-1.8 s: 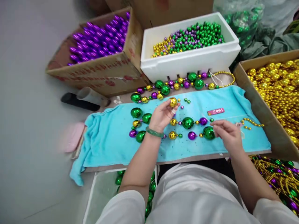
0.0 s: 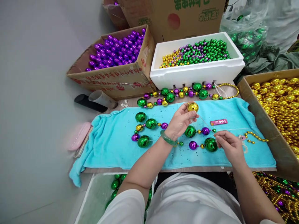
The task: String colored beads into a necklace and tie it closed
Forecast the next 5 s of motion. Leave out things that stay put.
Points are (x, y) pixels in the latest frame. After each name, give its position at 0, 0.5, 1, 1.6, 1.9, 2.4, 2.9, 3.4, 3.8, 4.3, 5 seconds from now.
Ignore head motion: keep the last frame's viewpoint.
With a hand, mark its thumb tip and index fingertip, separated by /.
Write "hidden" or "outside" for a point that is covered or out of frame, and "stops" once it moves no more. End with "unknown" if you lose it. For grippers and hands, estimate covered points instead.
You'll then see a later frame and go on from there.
long beading needle: (206, 123) (212, 110) (208, 114) (204, 118) (203, 118) (203, 118) (203, 112) (198, 118) (195, 123) (195, 124) (198, 127)
medium gold bead: (193, 108) (220, 123) (217, 126) (213, 128) (213, 130) (213, 129) (212, 126) (209, 130) (206, 133) (206, 134) (208, 135)
small green bead: (192, 110) (193, 110) (194, 100) (190, 102) (190, 103) (190, 104) (207, 118) (203, 123) (198, 126) (199, 126) (200, 128)
medium purple bead: hidden hidden hidden hidden hidden hidden (176, 122) (177, 110) (177, 111) (178, 112) (185, 116)
left hand: (197, 112)/(194, 104) (199, 116)/(201, 111) (194, 100)/(196, 98) (187, 100)/(192, 99) (186, 101)/(191, 100) (189, 102)/(191, 103) (183, 120)/(179, 116) (177, 109)/(177, 105) (176, 111)/(177, 104) (177, 113)/(177, 106) (188, 120)/(183, 111)
right hand: (216, 136)/(215, 137) (222, 131)/(221, 130) (222, 133)/(221, 134) (219, 135)/(217, 136) (218, 136)/(217, 136) (218, 136)/(217, 136) (217, 133)/(216, 132) (215, 137)/(214, 137) (212, 139)/(210, 139) (212, 139)/(211, 140) (214, 139)/(213, 140)

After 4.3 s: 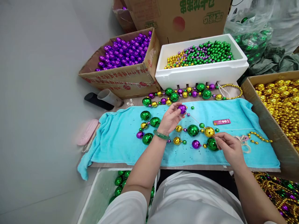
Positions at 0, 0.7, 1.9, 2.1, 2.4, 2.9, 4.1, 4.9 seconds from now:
long beading needle: (199, 123) (202, 125) (220, 111) (234, 112) (227, 90) (243, 99) (270, 97) (205, 120)
medium gold bead: (209, 132) (212, 133) (224, 137) (231, 141) (226, 145) (216, 147) (194, 141) (194, 141)
small green bead: (202, 125) (204, 127) (220, 131) (220, 134) (221, 139) (221, 145) (202, 143) (202, 143)
medium purple bead: (182, 110) (189, 114) (220, 120) (227, 131) (224, 134) (227, 140) (208, 148) (208, 148)
left hand: (182, 111)/(181, 105) (192, 117)/(187, 109) (225, 111)/(226, 114) (242, 110)/(241, 114) (236, 102)/(237, 98) (226, 155)/(219, 131) (172, 142)/(174, 137) (190, 104)/(192, 104)
right hand: (215, 138)/(214, 138) (217, 137)/(216, 139) (235, 127)/(233, 121) (228, 125)/(227, 122) (229, 125)/(229, 126) (238, 122)/(238, 123) (262, 127)/(263, 127) (218, 135)/(216, 134)

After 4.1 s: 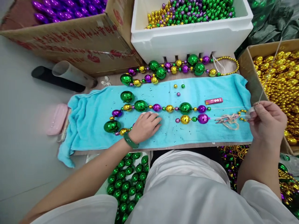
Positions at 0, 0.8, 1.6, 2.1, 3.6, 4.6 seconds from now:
long beading needle: (271, 68) (195, 100) (189, 100) (191, 100) (203, 89) (188, 108)
small gold bead: (176, 86) (178, 84) (174, 79) (175, 80) (212, 106) (199, 117)
large green bead: (127, 96) (127, 96) (127, 96) (127, 96) (129, 94) (160, 90)
left hand: (160, 125)/(162, 120) (179, 81)/(181, 82) (173, 79)/(176, 78) (175, 79)/(175, 75) (137, 98)/(126, 90) (162, 97)/(161, 81)
right hand: (254, 105)/(255, 105) (208, 116)/(206, 115) (204, 118)/(201, 118) (203, 118)/(201, 118) (212, 112)/(210, 111) (203, 121)/(201, 122)

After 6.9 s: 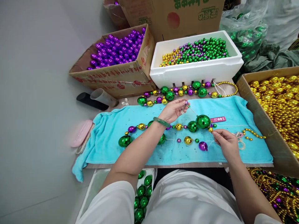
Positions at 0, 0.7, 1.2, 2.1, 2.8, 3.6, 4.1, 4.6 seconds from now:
long beading needle: (199, 118) (203, 115) (197, 118) (197, 121) (196, 121) (197, 120) (208, 114) (213, 103)
large green bead: (203, 122) (206, 119) (201, 122) (201, 125) (201, 125) (202, 126) (209, 138) (206, 136)
small light purple bead: (186, 103) (199, 110) (193, 114) (191, 116) (191, 116) (194, 117) hidden hidden
medium gold bead: (164, 101) (166, 101) (176, 99) (180, 103) (180, 104) (189, 112) (209, 129) (207, 129)
left hand: (186, 102)/(186, 101) (169, 103)/(168, 100) (173, 96)/(177, 98) (175, 100)/(178, 101) (176, 101)/(178, 101) (186, 106)/(186, 107) (211, 103)/(209, 103) (217, 75)/(218, 80)
right hand: (213, 132)/(213, 134) (215, 130)/(214, 131) (212, 133)/(211, 134) (212, 136)/(211, 137) (212, 135)/(211, 137) (211, 135)/(212, 131) (221, 127)/(219, 123) (210, 124)/(208, 124)

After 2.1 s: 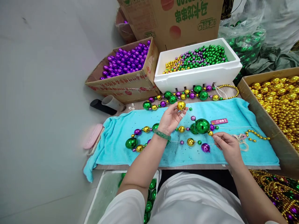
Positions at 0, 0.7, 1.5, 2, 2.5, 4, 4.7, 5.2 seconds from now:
long beading needle: (199, 123) (198, 123) (198, 121) (207, 115) (210, 104) (204, 121) (203, 116) (205, 117)
small gold bead: (211, 133) (211, 133) (212, 134) hidden hidden (201, 143) stops
large green bead: (202, 126) (202, 126) (204, 127) (208, 136) (207, 136) (210, 142) stops
medium gold bead: (181, 106) (182, 106) (190, 113) (208, 128) (208, 130) (217, 135) hidden hidden
small green bead: (191, 109) (191, 109) hidden hidden hidden (191, 101) (192, 99) (195, 98)
left hand: (177, 103)/(180, 104) (178, 104)/(180, 104) (187, 108)/(187, 109) (209, 105)/(207, 105) (212, 80)/(213, 83) (192, 101)/(193, 100) (191, 97)/(190, 96) (195, 101)/(194, 93)
right hand: (214, 137)/(213, 138) (214, 136)/(213, 138) (213, 136)/(214, 133) (221, 127)/(219, 124) (210, 125)/(209, 125) (216, 131)/(215, 134) (212, 132)/(211, 134) (213, 132)/(211, 134)

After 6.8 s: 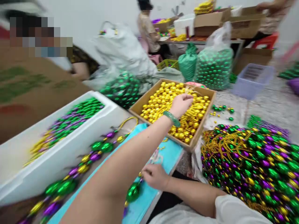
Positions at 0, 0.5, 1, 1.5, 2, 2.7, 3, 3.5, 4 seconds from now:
long beading needle: (140, 163) (139, 170) (137, 166) (116, 186) outside (101, 222) (85, 222) (81, 182) (84, 159)
multicolored bead strand: (132, 193) outside outside outside outside outside outside outside outside
medium gold bead: hidden (142, 179) (142, 178) hidden hidden hidden outside outside (130, 193)
small green bead: hidden hidden hidden (59, 202) outside outside outside (107, 204) hidden
left hand: (193, 100)/(193, 99) (72, 130)/(75, 128) (81, 127)/(84, 124) (53, 205)/(54, 199) outside outside outside (85, 178)/(85, 181) (121, 182)/(129, 171)
right hand: (144, 173)/(141, 177) (147, 181)/(147, 181) (147, 180)/(148, 179) (136, 197)/(136, 198) outside outside (120, 220)/(126, 218) (121, 187)/(121, 178) (109, 178)/(116, 173)

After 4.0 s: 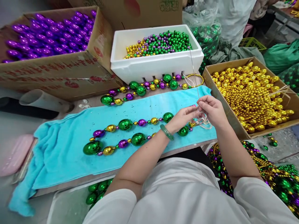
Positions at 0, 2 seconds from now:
multicolored bead strand: (140, 131) (103, 132)
right hand: (199, 103)/(199, 104) (188, 85)/(190, 87)

